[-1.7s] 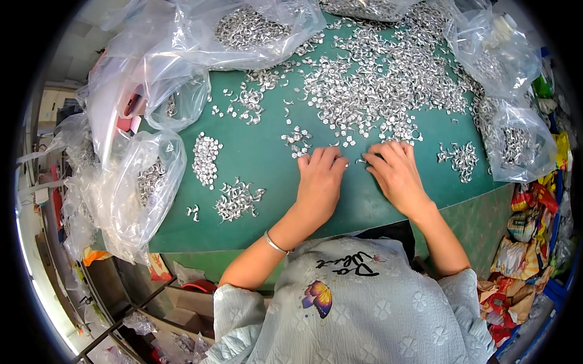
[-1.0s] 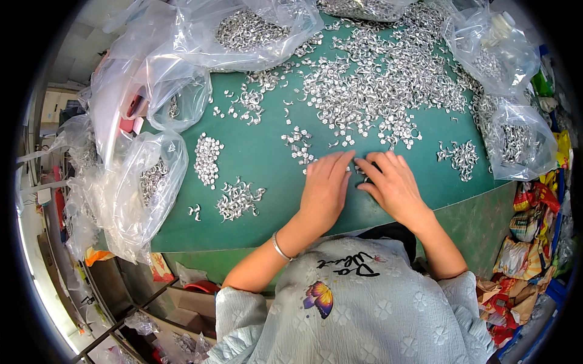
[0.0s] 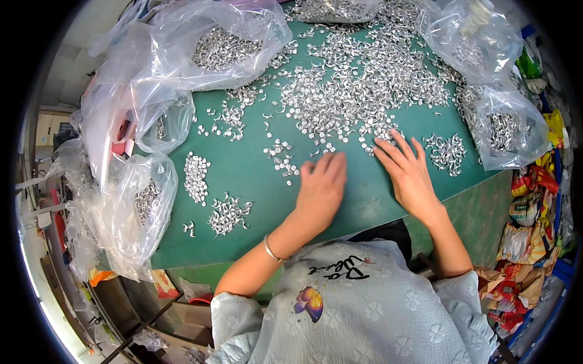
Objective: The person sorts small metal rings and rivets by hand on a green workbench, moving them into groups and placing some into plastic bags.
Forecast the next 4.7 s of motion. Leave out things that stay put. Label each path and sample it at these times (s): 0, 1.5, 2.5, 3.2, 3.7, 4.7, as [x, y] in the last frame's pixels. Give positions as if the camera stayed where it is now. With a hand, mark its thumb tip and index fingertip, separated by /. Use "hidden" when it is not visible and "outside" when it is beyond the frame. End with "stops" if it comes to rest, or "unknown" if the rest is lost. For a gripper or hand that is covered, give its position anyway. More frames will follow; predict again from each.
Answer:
left hand: [341, 181]/[345, 161] [329, 182]/[345, 149] [331, 184]/[350, 163] [339, 176]/[351, 157] [338, 187]/[340, 175] [339, 197]/[342, 182]
right hand: [392, 168]/[379, 148] [434, 153]/[437, 147] [368, 161]/[365, 136] [366, 140]/[366, 128] [366, 149]/[370, 143] [349, 161]/[349, 155]

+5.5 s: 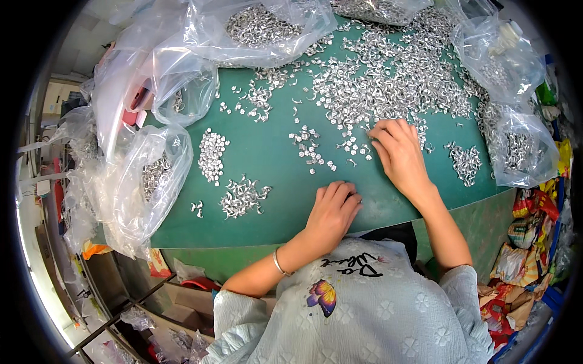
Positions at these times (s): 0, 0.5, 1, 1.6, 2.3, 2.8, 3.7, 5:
left hand: [354, 208]/[360, 195] [340, 155]/[341, 147] [339, 180]/[343, 164] [357, 215]/[360, 204] [347, 195]/[363, 176] [276, 201]/[275, 189] [303, 174]/[313, 151] [307, 198]/[304, 184]
right hand: [376, 145]/[371, 136] [378, 152]/[379, 147] [370, 181]/[367, 166] [365, 180]/[360, 166] [371, 202]/[371, 192] [447, 171]/[452, 164] [345, 164]/[340, 144] [329, 194]/[327, 186]

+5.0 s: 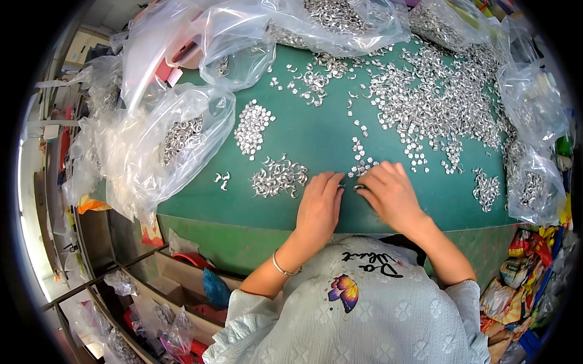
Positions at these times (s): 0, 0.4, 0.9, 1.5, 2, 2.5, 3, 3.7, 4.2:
left hand: [340, 192]/[342, 178] [354, 201]/[354, 183] [353, 180]/[356, 164] [324, 197]/[323, 180] [341, 204]/[341, 186] [331, 191]/[329, 177] [336, 178]/[336, 155] [387, 180]/[401, 165] [387, 194]/[401, 180]
right hand: [363, 192]/[363, 184] [377, 175]/[374, 163] [383, 178]/[385, 171] [356, 205]/[356, 188] [353, 183]/[347, 163] [365, 201]/[366, 187] [456, 181]/[462, 172] [417, 158]/[418, 150] [428, 164]/[427, 156]

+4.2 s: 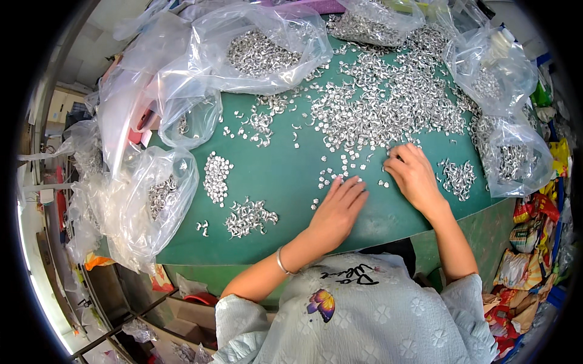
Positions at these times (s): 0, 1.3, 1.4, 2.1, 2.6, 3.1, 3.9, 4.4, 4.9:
small silver metal ring: hidden [391, 194] [391, 195] [429, 168] [396, 193] [384, 197] hidden hidden hidden
left hand: [355, 209]/[365, 193] [373, 193]/[379, 182] [368, 191]/[374, 182] [381, 188]/[390, 172] [391, 201]/[393, 187] [381, 202]/[386, 188] [389, 109]/[394, 93] [343, 207]/[353, 184] [330, 185]/[347, 159]
right hand: [390, 170]/[387, 163] [396, 199]/[398, 188] [394, 201]/[396, 191] [432, 172]/[435, 169] [400, 196]/[400, 191] [416, 178]/[420, 168] [419, 174]/[424, 167] [375, 184]/[373, 161] [364, 190]/[354, 170]

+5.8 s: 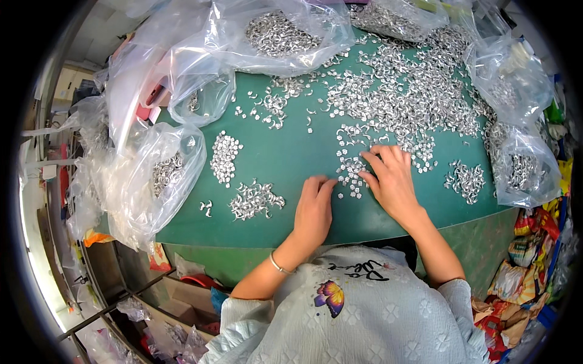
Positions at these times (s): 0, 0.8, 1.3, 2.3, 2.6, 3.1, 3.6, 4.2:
left hand: [329, 192]/[334, 179] [338, 174]/[341, 165] [335, 191]/[337, 178] [351, 177]/[358, 159] [349, 197]/[353, 180] [353, 217]/[355, 207] [338, 210]/[336, 198] [288, 203]/[286, 195]
right hand: [365, 172]/[365, 158] [390, 200]/[390, 193] [376, 177]/[378, 175] [394, 154]/[396, 150] [362, 206]/[364, 203] [379, 155]/[382, 152] [375, 201]/[384, 194] [434, 180]/[442, 180]

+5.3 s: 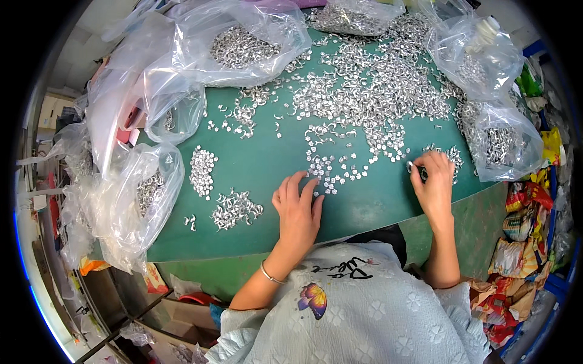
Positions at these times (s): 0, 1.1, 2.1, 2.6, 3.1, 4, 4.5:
small curved silver metal piece: hidden hidden [388, 148] [388, 107] [369, 127] hidden hidden
left hand: [318, 199]/[315, 179] [334, 197]/[339, 174] [336, 193]/[340, 177] [325, 193]/[327, 177] [323, 191]/[324, 176] [322, 180]/[324, 163] [351, 145]/[354, 134]
right hand: [415, 167]/[418, 165] [373, 178]/[370, 167] [388, 145]/[385, 144] [391, 112]/[379, 103] [373, 130]/[368, 134] [435, 139]/[436, 134] [366, 158]/[368, 149]

